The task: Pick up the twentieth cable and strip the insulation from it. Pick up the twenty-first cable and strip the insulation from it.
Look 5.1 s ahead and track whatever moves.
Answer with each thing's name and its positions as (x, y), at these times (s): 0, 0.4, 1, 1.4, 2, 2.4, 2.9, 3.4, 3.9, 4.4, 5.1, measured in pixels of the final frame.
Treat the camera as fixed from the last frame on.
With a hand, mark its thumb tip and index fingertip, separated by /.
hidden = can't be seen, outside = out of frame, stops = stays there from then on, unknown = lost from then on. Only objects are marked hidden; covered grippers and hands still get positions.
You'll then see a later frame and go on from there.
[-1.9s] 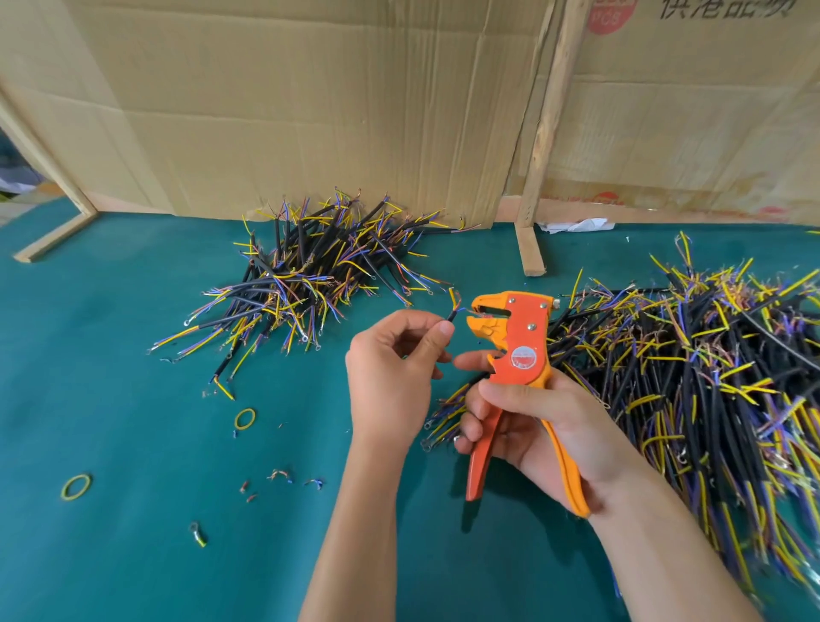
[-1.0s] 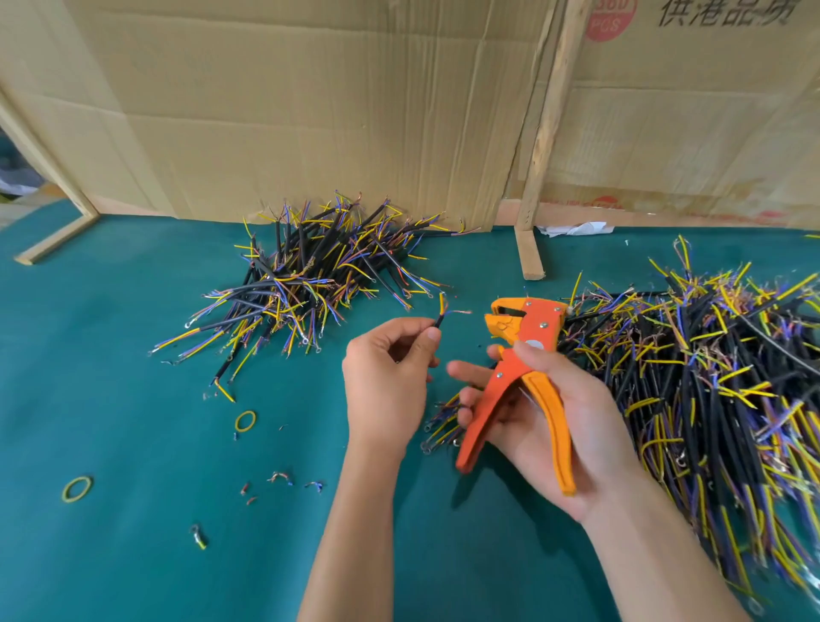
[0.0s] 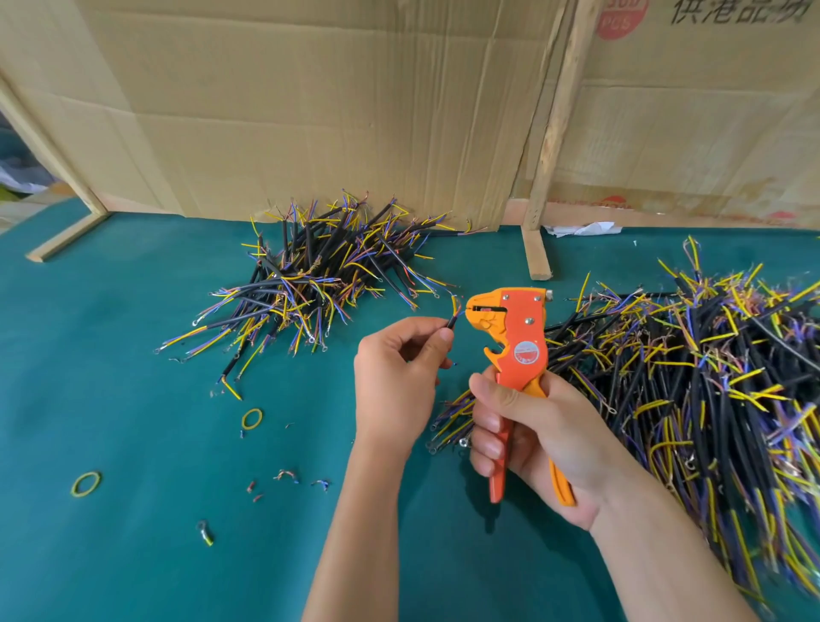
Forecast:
orange wire stripper: (520, 363) (540, 355) (511, 364) (522, 366) (573, 346) (515, 357) (491, 363) (560, 342) (545, 349) (518, 365) (528, 364)
black cable with colored wires: (447, 327) (439, 327) (418, 332) (422, 340) (486, 338) hidden hidden hidden hidden hidden hidden
black cable with colored wires: hidden hidden hidden hidden hidden hidden hidden (461, 337) (484, 354) (410, 353) (434, 336)
left hand: (444, 336)/(453, 332) (438, 337)/(443, 326) (428, 333)/(428, 323) (438, 343)/(442, 330) (464, 359)/(492, 320) (355, 346)/(352, 305) (385, 327)/(353, 299) (478, 370)/(501, 373) (448, 331)/(465, 363) (414, 338)/(418, 309) (437, 351)/(454, 312)
right hand: (461, 390)/(484, 396) (479, 378)/(498, 376) (470, 406)/(459, 386) (487, 422)/(472, 395) (524, 346)/(528, 360) (486, 392)/(457, 363) (462, 405)/(429, 379) (545, 367)/(484, 336) (540, 379)/(468, 365) (501, 394)/(448, 373) (496, 397)/(458, 375)

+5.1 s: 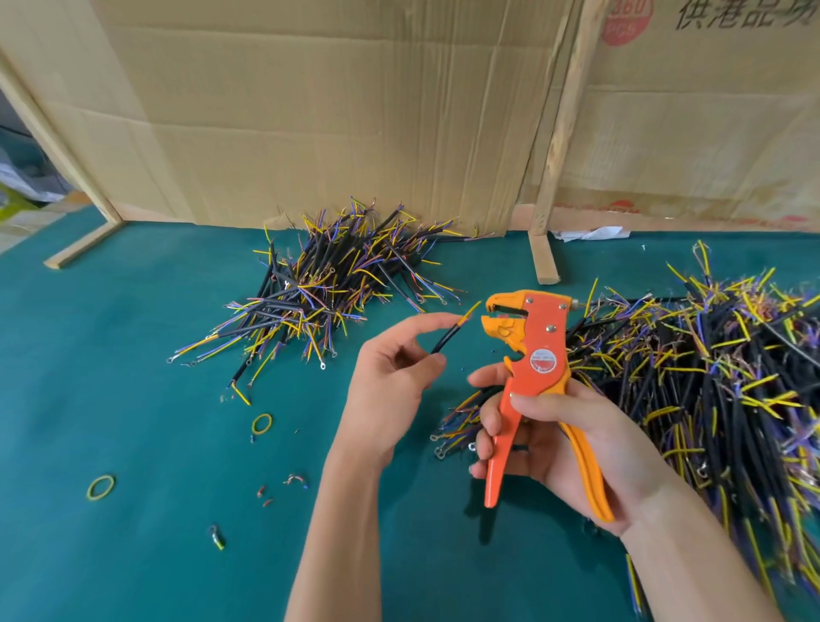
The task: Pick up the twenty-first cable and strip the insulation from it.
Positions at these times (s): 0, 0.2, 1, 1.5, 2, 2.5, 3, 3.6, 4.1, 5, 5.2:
orange wire stripper: (537, 371) (557, 357) (546, 360) (529, 368) (541, 363) (535, 365) (546, 362) (518, 380) (541, 369) (536, 369) (603, 354)
black cable with colored wires: (442, 342) (456, 349) (465, 347) (453, 344) (463, 348) (458, 353) (443, 340) (453, 337) (436, 335) (458, 339) (492, 344)
left hand: (445, 357)/(461, 318) (455, 363)/(477, 328) (466, 352)/(474, 354) (452, 348)/(460, 347) (466, 353)/(469, 345) (461, 359)/(462, 350) (445, 344)/(446, 347) (453, 344)/(456, 347) (443, 343)/(439, 329) (459, 351)/(462, 334) (458, 373)/(471, 368)
right hand: (504, 403)/(466, 381) (515, 385)/(483, 345) (505, 387)/(477, 341) (491, 400)/(463, 350) (505, 389)/(476, 344) (500, 394)/(470, 351) (510, 390)/(478, 356) (466, 415)/(477, 412) (490, 393)/(491, 388) (492, 367)/(519, 408) (559, 338)/(572, 375)

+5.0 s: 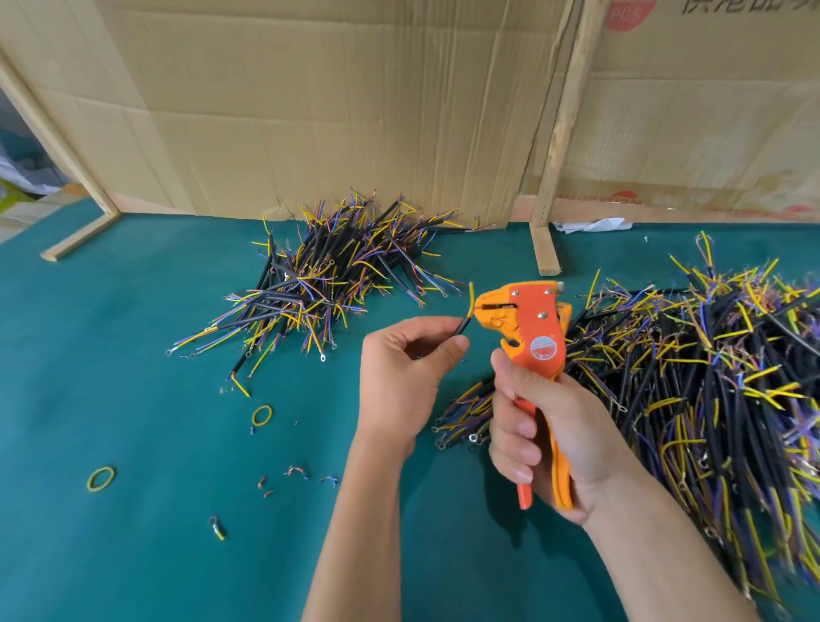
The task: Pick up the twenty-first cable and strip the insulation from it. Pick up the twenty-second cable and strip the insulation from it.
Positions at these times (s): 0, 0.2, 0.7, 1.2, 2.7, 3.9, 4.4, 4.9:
orange wire stripper: (538, 359) (606, 345) (598, 341) (561, 349) (558, 352) (523, 365) (533, 365) (543, 365)
black cable with colored wires: (459, 330) (493, 334) (493, 351) (493, 351) (493, 351) hidden hidden hidden
black cable with colored wires: hidden hidden hidden hidden (352, 299) (463, 348) (468, 347) (473, 346)
black cable with colored wires: hidden hidden hidden hidden hidden (346, 363) (346, 363) (419, 346)
left hand: (460, 342)/(463, 325) (459, 364)/(471, 359) (416, 331)/(419, 316) (344, 322)/(318, 289) (389, 320)/(411, 301) (429, 345)/(447, 331) (348, 351)/(344, 333) (382, 357)/(383, 343)
right hand: (494, 357)/(521, 398) (561, 328)/(574, 365) (553, 349)/(537, 337) (522, 375)/(503, 355) (515, 380)/(501, 360) (489, 399)/(453, 371) unknown

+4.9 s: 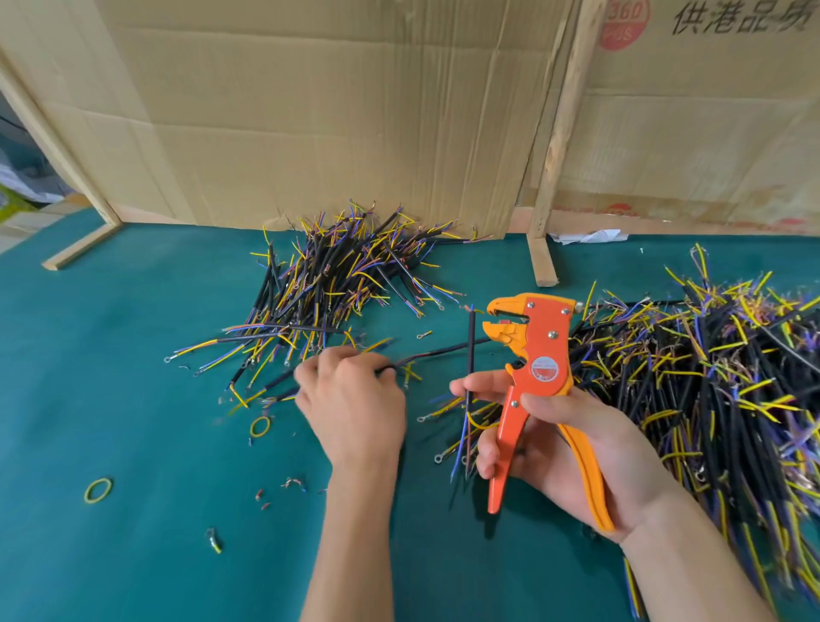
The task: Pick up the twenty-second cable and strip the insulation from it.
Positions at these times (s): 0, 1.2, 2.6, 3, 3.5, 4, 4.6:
orange wire stripper: (539, 378) (573, 370) (575, 360) (544, 374) (541, 381) (540, 372) (582, 359)
black cable with colored wires: (470, 359) (498, 366) (454, 356) (433, 333) (435, 352) (405, 342) (455, 365)
black cable with colored wires: (416, 358) (354, 409) stops
left hand: (381, 368)/(381, 354) (476, 340)/(491, 344) (474, 348)/(481, 359) (443, 326)/(440, 354) (456, 339)/(461, 361) (371, 310)/(374, 299) (464, 342)/(481, 337)
right hand: (570, 388)/(502, 370) (556, 385)/(489, 365) (547, 371)/(498, 344) (506, 389)/(469, 375) (496, 421)/(480, 400) (501, 396)/(464, 364) (557, 370)/(500, 339)

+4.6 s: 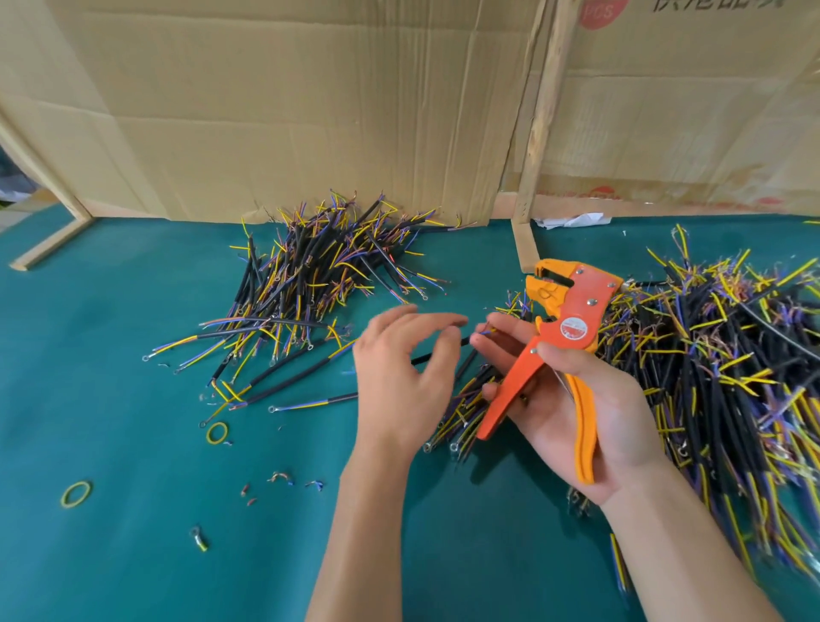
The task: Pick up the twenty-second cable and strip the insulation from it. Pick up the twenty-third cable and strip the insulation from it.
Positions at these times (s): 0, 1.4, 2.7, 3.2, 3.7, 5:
orange wire stripper: (565, 340) (560, 345) (554, 345) (518, 366) (533, 358) (587, 347)
black cable with colored wires: (439, 351) (478, 341) (470, 335) (440, 323) (445, 331) (478, 342)
left hand: (448, 328)/(465, 322) (469, 342)/(474, 366) (457, 333)/(462, 360) (437, 321)/(451, 335) (445, 329)/(460, 341) (447, 325)/(459, 305)
right hand: (540, 351)/(484, 323) (527, 355)/(487, 324) (511, 362)/(486, 336) (482, 402)/(452, 382) (477, 359)/(507, 393) (547, 322)/(547, 355)

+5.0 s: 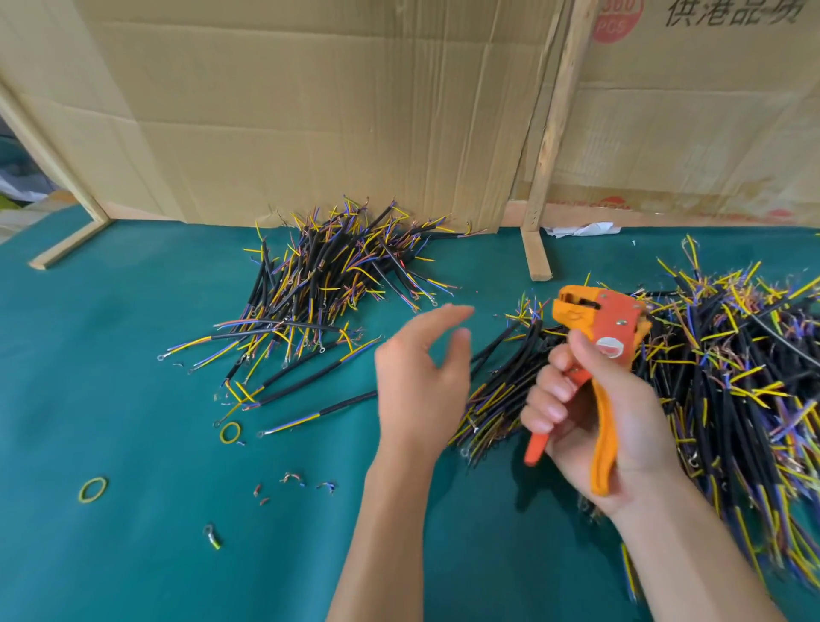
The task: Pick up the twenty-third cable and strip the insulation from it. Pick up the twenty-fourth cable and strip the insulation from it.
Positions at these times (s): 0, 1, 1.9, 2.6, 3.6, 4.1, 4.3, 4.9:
orange wire stripper: (600, 357) (537, 359) (532, 372) (537, 370) (618, 348) (535, 364) (540, 360) (526, 367)
black cable with colored wires: (338, 407) (436, 326) (458, 337) (431, 330) (479, 359) (479, 359) (479, 359) hidden
black cable with colored wires: (307, 380) (307, 380) (307, 380) (307, 380) (307, 380) (351, 360) (394, 345) (430, 346)
left hand: (459, 332)/(472, 312) (434, 335)/(437, 322) (462, 346)/(464, 332) (443, 336)/(439, 324) (406, 342)/(416, 332) (362, 355)/(371, 349) (403, 335)/(409, 334) (443, 338)/(443, 338)
right hand: (559, 330)/(559, 364) (511, 365)/(478, 339) (486, 401)/(483, 388) (502, 400)/(489, 385) (577, 338)/(572, 343) (500, 390)/(488, 371) (501, 384)/(489, 368) (487, 396)/(474, 381)

